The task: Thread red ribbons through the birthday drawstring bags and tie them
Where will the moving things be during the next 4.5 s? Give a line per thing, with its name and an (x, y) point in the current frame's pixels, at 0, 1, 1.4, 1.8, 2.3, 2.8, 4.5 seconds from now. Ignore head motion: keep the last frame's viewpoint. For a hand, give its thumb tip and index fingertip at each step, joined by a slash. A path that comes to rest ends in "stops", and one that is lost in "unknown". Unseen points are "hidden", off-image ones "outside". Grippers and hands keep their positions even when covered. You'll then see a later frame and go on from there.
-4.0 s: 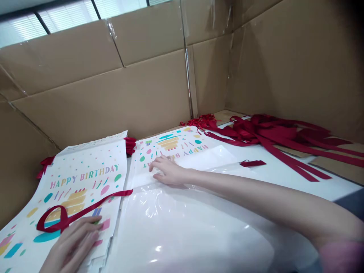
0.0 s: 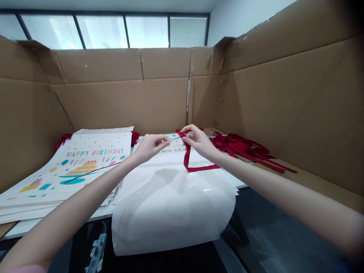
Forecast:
white birthday drawstring bag: (173, 205) (173, 205) (173, 205) (173, 205) (171, 208) (175, 201) (198, 182)
red ribbon: (191, 169) (189, 171) (190, 173) (189, 174) (177, 162) (175, 163) (116, 176)
thin metal threading rod: (117, 165) (117, 164) (117, 164) (116, 166) (79, 167) (64, 172) hidden
left hand: (170, 142)/(168, 148) (172, 146)/(174, 148) (173, 143)/(173, 148) (173, 146)/(170, 151) (148, 125)/(146, 130) (143, 129)/(141, 134) (91, 130)/(92, 135)
right hand: (182, 137)/(181, 134) (174, 144)/(182, 151) (174, 144)/(182, 153) (173, 146)/(182, 159) (220, 167)/(237, 183) (231, 203)/(243, 215) (143, 191)/(148, 186)

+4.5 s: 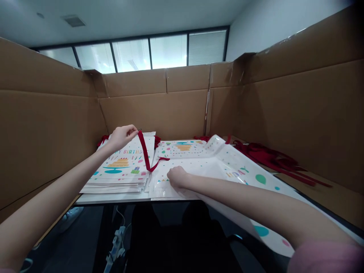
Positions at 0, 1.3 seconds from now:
red ribbon: (150, 169) (159, 152)
left hand: (138, 132)/(137, 136) (154, 144)/(152, 149)
right hand: (170, 185)/(173, 181) (178, 183)/(173, 170)

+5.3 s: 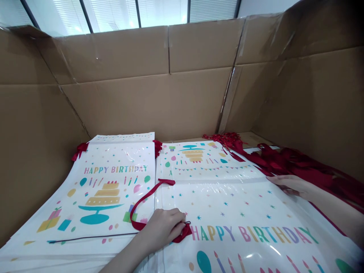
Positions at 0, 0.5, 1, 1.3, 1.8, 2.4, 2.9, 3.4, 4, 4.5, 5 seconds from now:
white birthday drawstring bag: (245, 231) (244, 232) (244, 230) (242, 229) (228, 214) (227, 212) (229, 214) stops
thin metal threading rod: (117, 235) (117, 235) (117, 234) (116, 234) (125, 232) stops

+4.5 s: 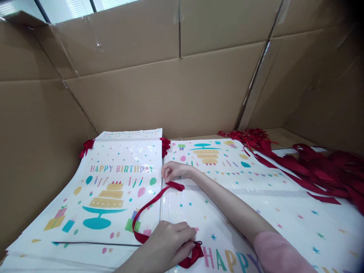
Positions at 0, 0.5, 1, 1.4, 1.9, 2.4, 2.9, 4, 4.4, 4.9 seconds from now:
white birthday drawstring bag: (256, 243) (254, 244) (250, 249) (254, 263) (269, 271) (274, 261) (274, 252) (269, 250) (269, 252) (273, 253)
red ribbon: (137, 215) (138, 214) (138, 215) (137, 217) (137, 219) (147, 233) (152, 229) (153, 231) (153, 232) (151, 233)
thin metal threading rod: (126, 244) (126, 245) (124, 245) (121, 246) (121, 248) (104, 216) (137, 182) (140, 177) stops
left hand: (191, 242)/(194, 244) (191, 244)/(195, 244) (191, 242)/(196, 244) (191, 243)/(195, 245) (193, 244)/(195, 248) (182, 187)/(180, 193) (190, 183)/(187, 185) (189, 182)/(183, 185) (187, 182)/(182, 185) (186, 182)/(181, 186)
right hand: (167, 184)/(165, 179) (167, 185)/(164, 178) (166, 186)/(165, 177) (166, 191)/(166, 183) (184, 203)/(186, 202) (185, 204)/(185, 209) (185, 203)/(183, 207) (186, 201)/(185, 207) stops

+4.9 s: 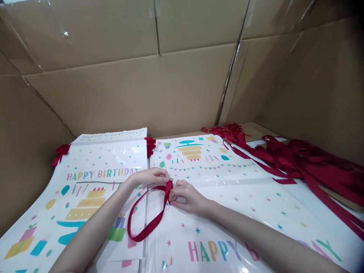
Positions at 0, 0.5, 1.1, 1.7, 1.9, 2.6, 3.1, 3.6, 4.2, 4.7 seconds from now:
red ribbon: (136, 239) (136, 239) (136, 240) (137, 237) (137, 237) (137, 237) (134, 235) (134, 228) (134, 228) (133, 221)
thin metal threading rod: (121, 183) (121, 183) (112, 174) (114, 173) (114, 174) (114, 173) (121, 174) (120, 181) (123, 181) (123, 183)
left hand: (171, 181)/(166, 185) (171, 181)/(167, 185) (165, 186)/(160, 188) (166, 187)/(161, 191) (167, 187)/(161, 191) (169, 187)/(161, 191) (170, 186)/(163, 184) (165, 186)/(161, 185) (166, 186)/(164, 186) (161, 185)/(161, 187)
right hand: (172, 202)/(170, 203) (171, 203)/(168, 199) (171, 198)/(167, 200) (172, 200)/(170, 188) (173, 199)/(171, 185) (172, 199)/(171, 187) (171, 199)/(169, 190) stops

